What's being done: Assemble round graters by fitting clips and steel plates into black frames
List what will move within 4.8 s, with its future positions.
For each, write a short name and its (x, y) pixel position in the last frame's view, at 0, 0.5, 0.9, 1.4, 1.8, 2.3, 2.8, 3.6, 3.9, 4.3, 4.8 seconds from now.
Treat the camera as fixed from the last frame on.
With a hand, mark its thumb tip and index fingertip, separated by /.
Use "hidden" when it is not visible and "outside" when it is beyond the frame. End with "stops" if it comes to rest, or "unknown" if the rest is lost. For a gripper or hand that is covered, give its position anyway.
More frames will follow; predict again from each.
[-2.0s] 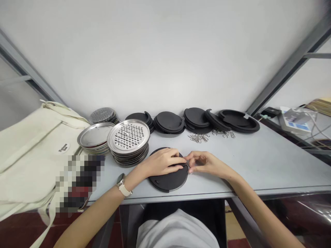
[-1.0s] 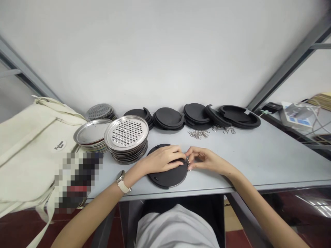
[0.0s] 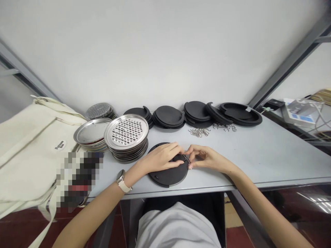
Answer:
right hand: (190, 166)/(188, 158) (190, 169)/(190, 158) (190, 167)/(187, 158) (189, 166)/(186, 158) (190, 165)/(186, 158) (189, 159)/(186, 158) (193, 166)/(187, 158) (190, 165)/(185, 156) (189, 168)/(189, 158) stops

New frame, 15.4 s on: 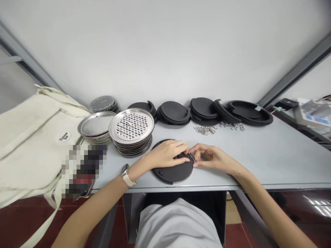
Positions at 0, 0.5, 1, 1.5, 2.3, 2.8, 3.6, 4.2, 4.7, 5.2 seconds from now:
right hand: (194, 166)/(191, 156) (194, 164)/(189, 156) (193, 164)/(192, 158) (194, 165)/(195, 161) (193, 165)/(189, 155) (194, 165)/(190, 157) stops

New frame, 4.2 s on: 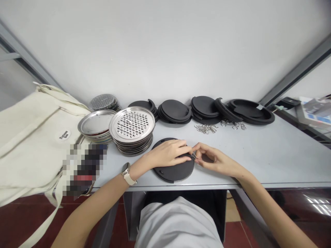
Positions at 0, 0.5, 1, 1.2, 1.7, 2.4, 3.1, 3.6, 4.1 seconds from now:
right hand: (196, 160)/(193, 156) (196, 159)/(194, 156) (196, 158)/(193, 156) (196, 158)/(192, 155) (197, 161)/(193, 158) (198, 158)/(190, 154) (196, 159)/(191, 151) stops

